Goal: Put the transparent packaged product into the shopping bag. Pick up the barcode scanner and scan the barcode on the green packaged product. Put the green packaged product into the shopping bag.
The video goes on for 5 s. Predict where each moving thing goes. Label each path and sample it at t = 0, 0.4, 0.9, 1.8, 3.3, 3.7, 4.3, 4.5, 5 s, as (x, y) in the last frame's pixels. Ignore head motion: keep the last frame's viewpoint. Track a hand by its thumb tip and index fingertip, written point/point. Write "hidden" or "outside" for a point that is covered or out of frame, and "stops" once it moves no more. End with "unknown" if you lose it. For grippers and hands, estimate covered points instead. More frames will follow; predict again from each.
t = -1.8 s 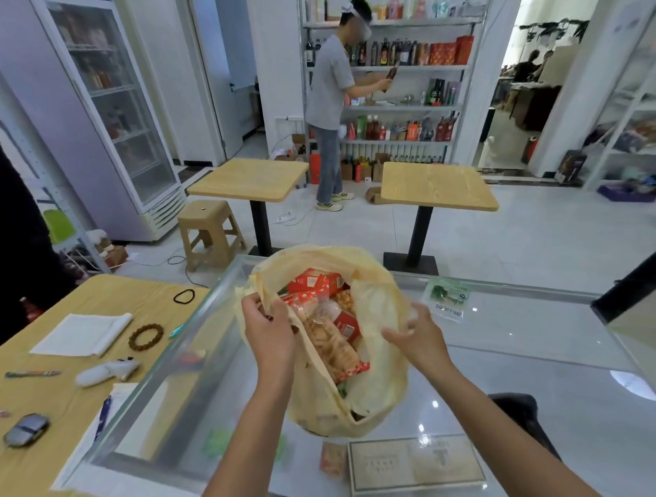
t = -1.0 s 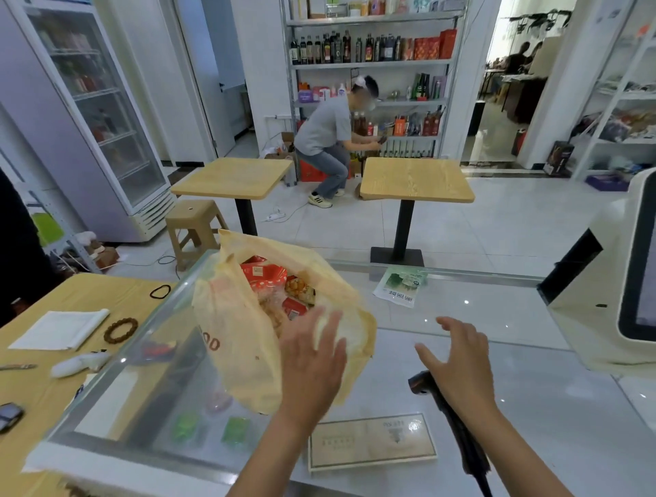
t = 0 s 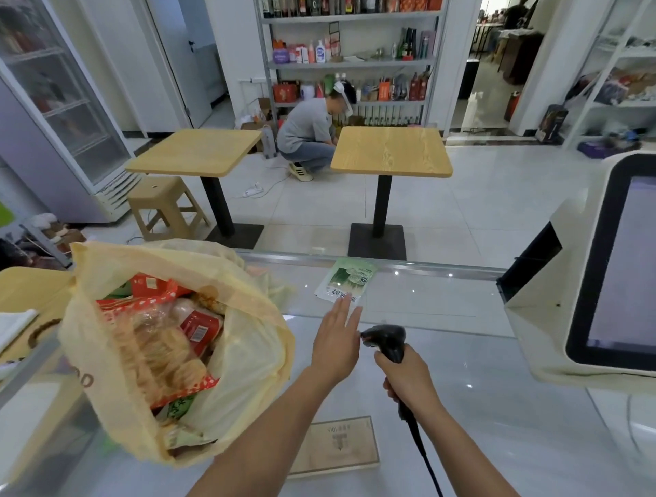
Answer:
yellow plastic shopping bag with cartoon print: (176, 348) (176, 348) (176, 348) (176, 348) (176, 348) (176, 348) (176, 348) (180, 355) (161, 353)
black handheld barcode scanner: (394, 359) (398, 354) (440, 402) (430, 419) (416, 403) (422, 406) stops
green flat packet: (346, 280) (352, 299) (368, 357) (348, 389) (324, 384) (321, 391) (316, 337) (193, 317) (95, 368)
left hand: (355, 327)/(355, 299) (356, 366)/(351, 344) (329, 321)/(346, 307) (362, 417)/(352, 373) (348, 435)/(339, 382) (312, 410)/(314, 380) (155, 374)/(160, 340) (105, 373)/(84, 323) (10, 359)/(16, 309)
right hand: (378, 355)/(383, 359) (383, 352)/(387, 356) (418, 394)/(422, 398) (400, 353)/(398, 413) (399, 361)/(432, 378) (328, 391)/(362, 375) (318, 352)/(326, 346) (203, 339)/(207, 319) (107, 376)/(107, 350)

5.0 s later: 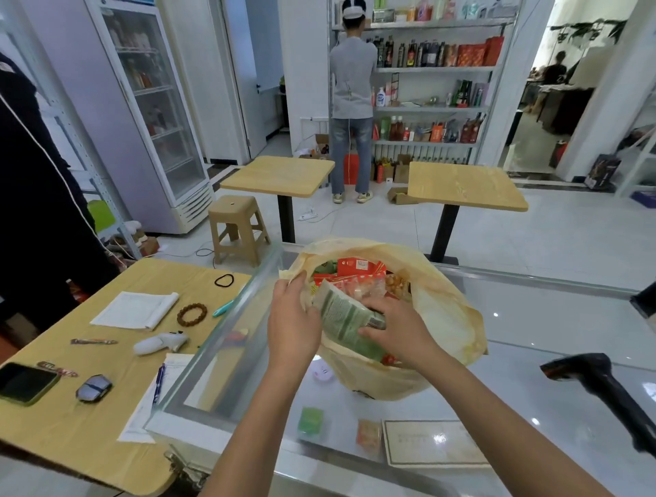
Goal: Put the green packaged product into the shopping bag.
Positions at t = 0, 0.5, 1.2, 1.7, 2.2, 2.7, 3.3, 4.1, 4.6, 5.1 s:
yellow plastic shopping bag with cartoon print: (384, 318) (375, 320) (401, 275) (439, 254) (445, 302) (457, 308) (459, 312) (459, 305) (446, 328) (484, 249)
green flat packet: (348, 320) (345, 343) hidden hidden hidden hidden hidden hidden hidden hidden
transparent snack packet with red edges: (361, 287) (361, 287) (361, 287) (361, 287) (361, 287) (408, 254) (519, 221) stops
left hand: (305, 302)/(304, 265) (300, 282)/(294, 257) (268, 199)/(288, 180) (298, 168)/(319, 148) (349, 212)/(367, 204) (350, 220)/(373, 209) (360, 234)/(362, 232) (368, 214)/(353, 215) (377, 273)/(368, 263) (379, 169)/(363, 164)
right hand: (355, 328)/(349, 308) (445, 334)/(459, 337) (531, 189)/(536, 185) (618, 174)/(624, 166) (546, 234)/(558, 205) (423, 274)/(405, 254) (492, 271)/(481, 240) (597, 217)/(595, 225) (539, 296)/(539, 304) outside

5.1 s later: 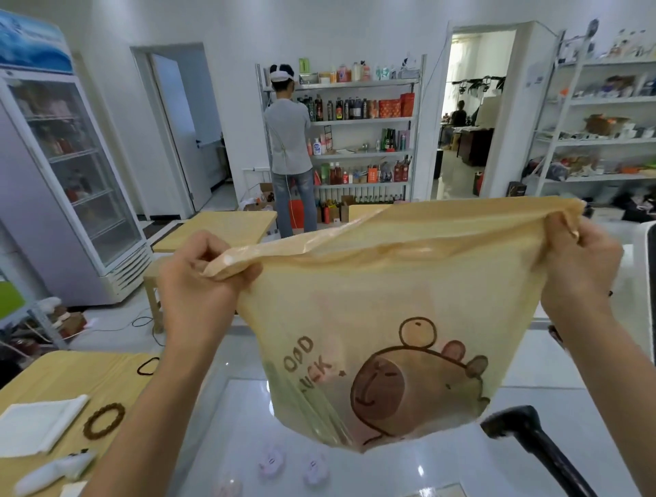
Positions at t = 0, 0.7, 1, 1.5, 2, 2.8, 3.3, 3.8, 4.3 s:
yellow plastic shopping bag with cartoon print: (387, 328) (381, 363) (383, 372) (385, 386) (385, 393) (388, 395) stops
left hand: (263, 264)/(239, 265) (297, 315)/(281, 301) (343, 314)/(324, 239) (346, 314)/(336, 298) (373, 347)/(370, 298) (353, 321)/(355, 318) (329, 348)/(343, 354) (318, 380)/(326, 362) (357, 339)/(342, 310)
right hand: (553, 210)/(538, 215) (480, 288)/(480, 284) (469, 295)/(479, 292) (427, 344)/(423, 267) (416, 366)/(407, 284) (441, 318)/(439, 317) (472, 340)/(466, 356) (504, 379)/(496, 376) (401, 345)/(413, 315)

